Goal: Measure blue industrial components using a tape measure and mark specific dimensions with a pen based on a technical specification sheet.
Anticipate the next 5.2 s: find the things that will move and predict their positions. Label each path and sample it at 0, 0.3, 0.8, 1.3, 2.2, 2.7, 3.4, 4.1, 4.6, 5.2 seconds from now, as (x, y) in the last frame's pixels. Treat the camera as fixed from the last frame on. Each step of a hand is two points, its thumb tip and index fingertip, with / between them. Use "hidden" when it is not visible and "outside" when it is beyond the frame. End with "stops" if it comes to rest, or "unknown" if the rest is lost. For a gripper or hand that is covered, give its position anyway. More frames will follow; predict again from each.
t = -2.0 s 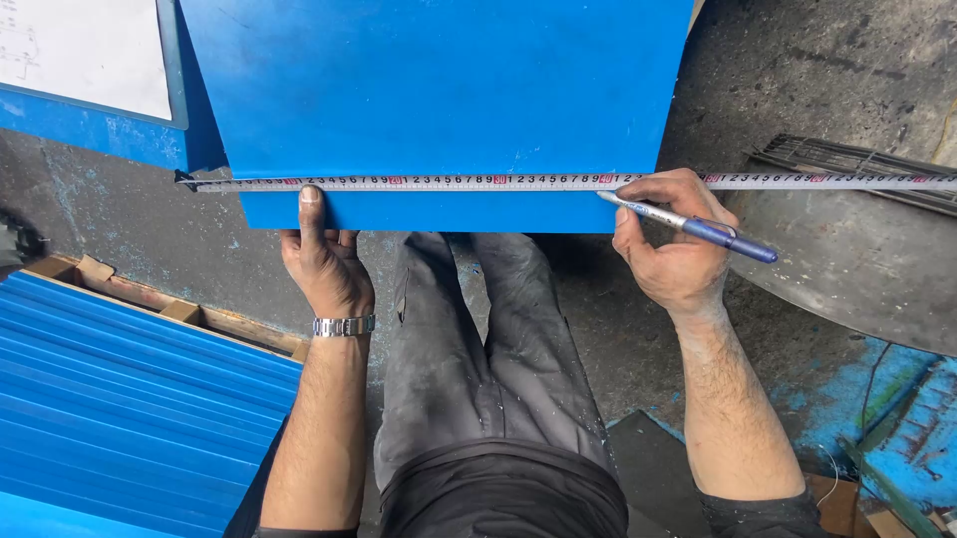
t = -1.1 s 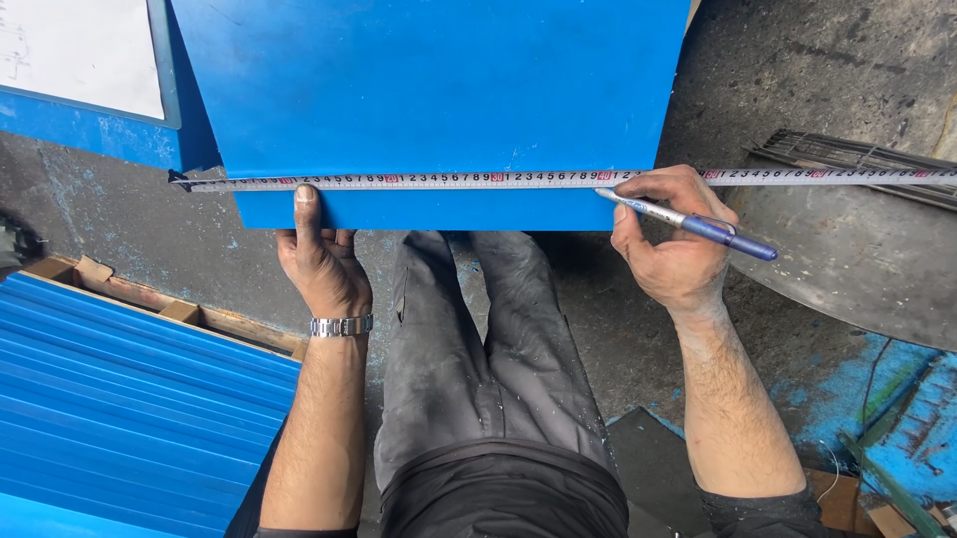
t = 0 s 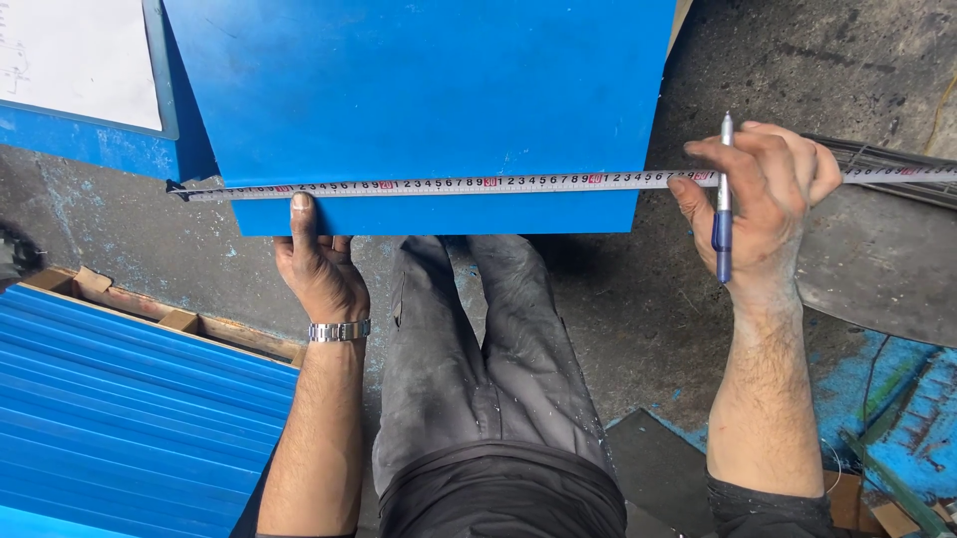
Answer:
blue and silver pen: (724, 197) (715, 203) (709, 204) (706, 205) (704, 209) (725, 195) (801, 110) (749, 89) (703, 91) (714, 103)
steel tape measure: (553, 182) (550, 181) (545, 181) (545, 181) (543, 184) (531, 167) (531, 65) (542, 66) (476, 40) (468, 42)
rectangular blue sheet: (428, 100) (421, 99) (419, 97) (418, 98) (420, 100) (440, 96) (379, 165) (386, 122) (402, 121) (388, 118)
left hand: (298, 211)/(295, 199) (287, 214)/(295, 205) (277, 213)/(295, 204) (275, 212)/(296, 202) (281, 214)/(298, 210) (300, 215)/(316, 206) (233, 207)/(170, 162) (274, 144)/(206, 71) (341, 126)/(282, 36) (343, 129)/(274, 30)
right hand: (657, 176)/(690, 147) (653, 172)/(678, 165) (643, 169)/(669, 165) (639, 172)/(667, 166) (640, 174)/(667, 170) (657, 162)/(682, 160) (735, 86)/(759, 71) (684, 50)/(727, 23) (643, 64)/(681, 50) (648, 80)/(685, 57)

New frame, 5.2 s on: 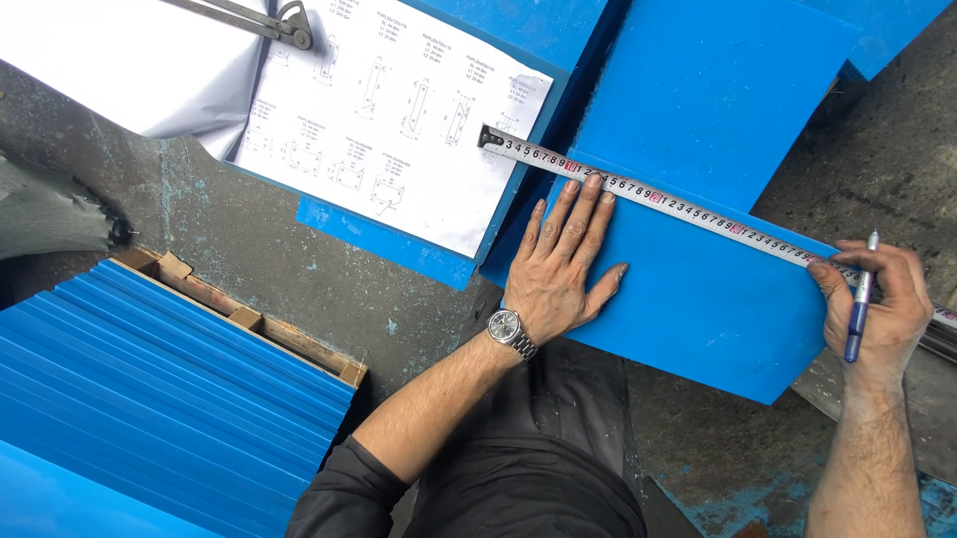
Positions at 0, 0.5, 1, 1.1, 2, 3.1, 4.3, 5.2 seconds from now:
blue and silver pen: (861, 297) (864, 302) (870, 308) (870, 308) (868, 311) (872, 312) (876, 317) (887, 308)
right hand: (810, 263)/(846, 262) (812, 268)/(849, 268) (820, 272)/(852, 272) (819, 274)/(852, 272) (819, 275)/(851, 274) (823, 277)/(854, 276) (829, 288)/(849, 283) (844, 287)/(860, 278)

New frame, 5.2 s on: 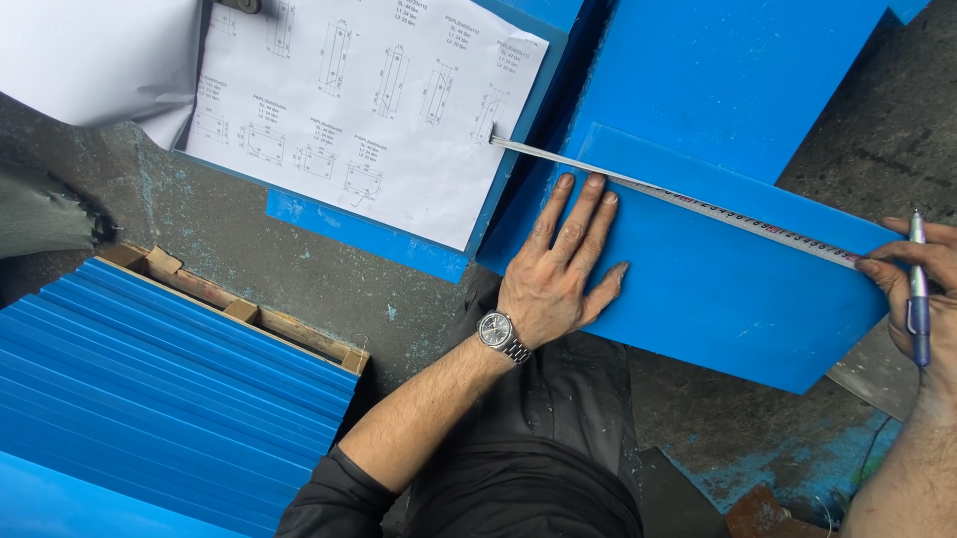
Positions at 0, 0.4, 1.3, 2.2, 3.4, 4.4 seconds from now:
right hand: (870, 265)/(888, 255) (865, 263)/(883, 255) (868, 259)/(883, 254) (865, 260)/(878, 256) (861, 262)/(878, 253) (928, 283)/(859, 249)

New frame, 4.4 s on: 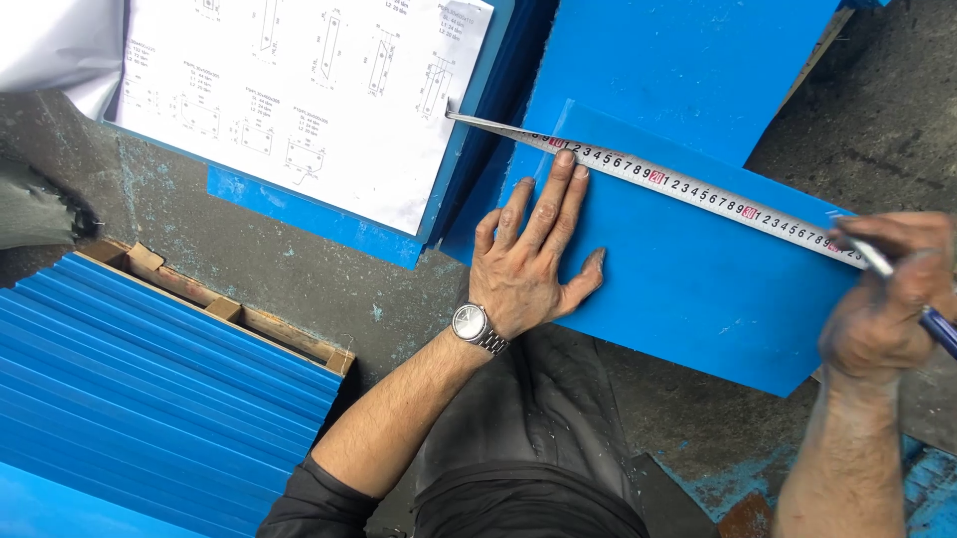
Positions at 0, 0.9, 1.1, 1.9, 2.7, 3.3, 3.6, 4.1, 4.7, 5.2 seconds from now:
blue and silver pen: (902, 290) (692, 237) (691, 236) (689, 236) (687, 234) (689, 236) (701, 240) (867, 283) (872, 272) (883, 277)
steel tape measure: (698, 194) (728, 201) (729, 202) (728, 202) (727, 200) (725, 200) (732, 202) (729, 206) (736, 210) (725, 208)
rectangular blue sheet: (695, 248) (720, 245) (721, 244) (720, 243) (719, 243) (718, 243) (718, 244) (701, 252) (697, 255) (703, 264)
right hand: (921, 270)/(849, 236) (630, 203)/(647, 188) (629, 203)/(647, 189) (629, 202)/(644, 188) (629, 200)/(643, 186) (627, 204)/(639, 191) (641, 211)/(652, 194) (810, 244)/(853, 227) (812, 238)/(852, 235) (835, 242)/(861, 244)

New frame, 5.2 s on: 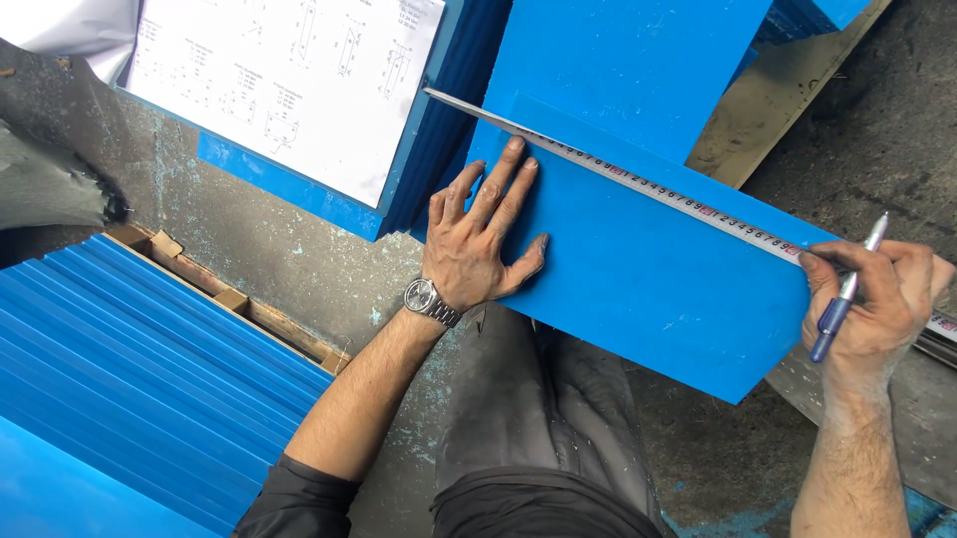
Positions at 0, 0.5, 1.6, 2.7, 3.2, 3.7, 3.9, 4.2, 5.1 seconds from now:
blue and silver pen: (849, 287) (880, 301) (882, 299) (877, 298) (875, 300) (947, 341) (954, 350) outside (862, 327)
steel tape measure: (680, 203) (698, 216) (699, 212) (698, 211) (698, 211) (740, 228) (775, 237) (788, 242) (736, 245)
rectangular blue sheet: (646, 248) (654, 251) (655, 248) (656, 244) (656, 244) (622, 242) (611, 239) stops
left hand: (552, 241)/(532, 166) (550, 242)/(532, 168) (553, 238)/(525, 155) (549, 234)/(522, 152) (551, 235)/(525, 150) (533, 226)/(510, 142) (530, 222)/(507, 139) stops
right hand: (802, 250)/(828, 253) (839, 269)/(858, 267) (838, 266)/(857, 268) (832, 264)/(854, 264) (830, 270)/(852, 267) outside/(897, 278) outside/(866, 301) outside/(902, 272) (795, 290)/(808, 280)

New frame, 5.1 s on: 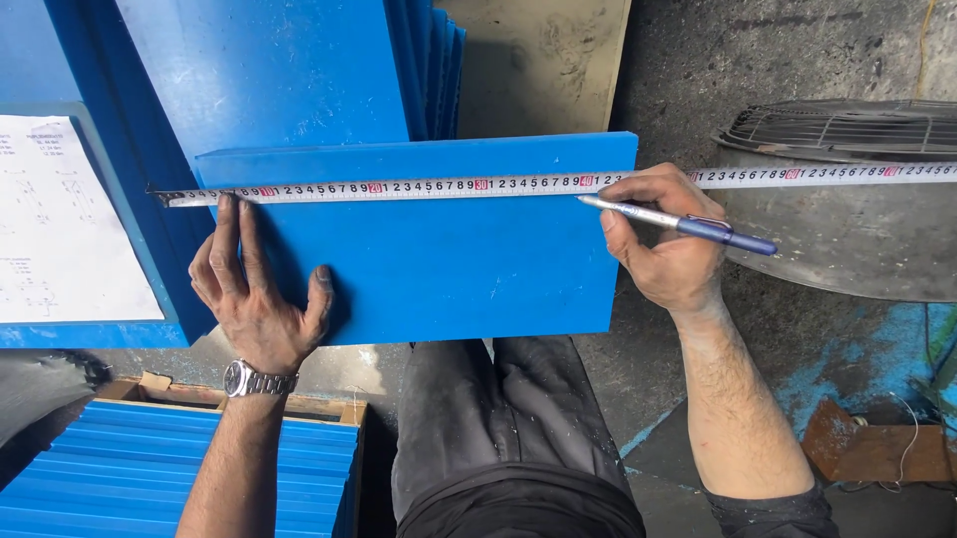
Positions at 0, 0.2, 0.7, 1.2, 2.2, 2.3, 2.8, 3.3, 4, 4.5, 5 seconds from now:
blue and silver pen: (677, 224) (671, 225) (672, 226) (671, 225) (671, 226) (674, 224) (673, 225) (675, 225) (736, 208) (722, 199) (688, 222)
steel tape measure: (553, 185) (553, 184) (551, 185) (551, 184) (550, 184) (550, 183) (550, 184) (548, 184) (548, 204) outside outside
rectangular blue sheet: (423, 241) (423, 239) (423, 240) (425, 240) (424, 240) (424, 240) (426, 241) (423, 242) (417, 259) (415, 289) (420, 270)
left hand: (330, 267)/(245, 208) (329, 267)/(245, 209) (329, 266)/(245, 208) (329, 266)/(246, 208) (330, 267)/(246, 207) (330, 268)/(245, 209) (330, 266)/(246, 209) (328, 268)/(244, 211) (321, 279)/(223, 222) (312, 301)/(215, 264) (389, 384)/(379, 370)
right hand: (599, 217)/(608, 200) (598, 215)/(605, 200) (602, 215)/(606, 200) (599, 213)/(606, 199) (600, 214)/(605, 199) (602, 216)/(608, 204) (599, 213)/(607, 198) (602, 218)/(607, 204) (652, 164)/(675, 163) (623, 191)/(657, 137) (611, 207)/(631, 185)

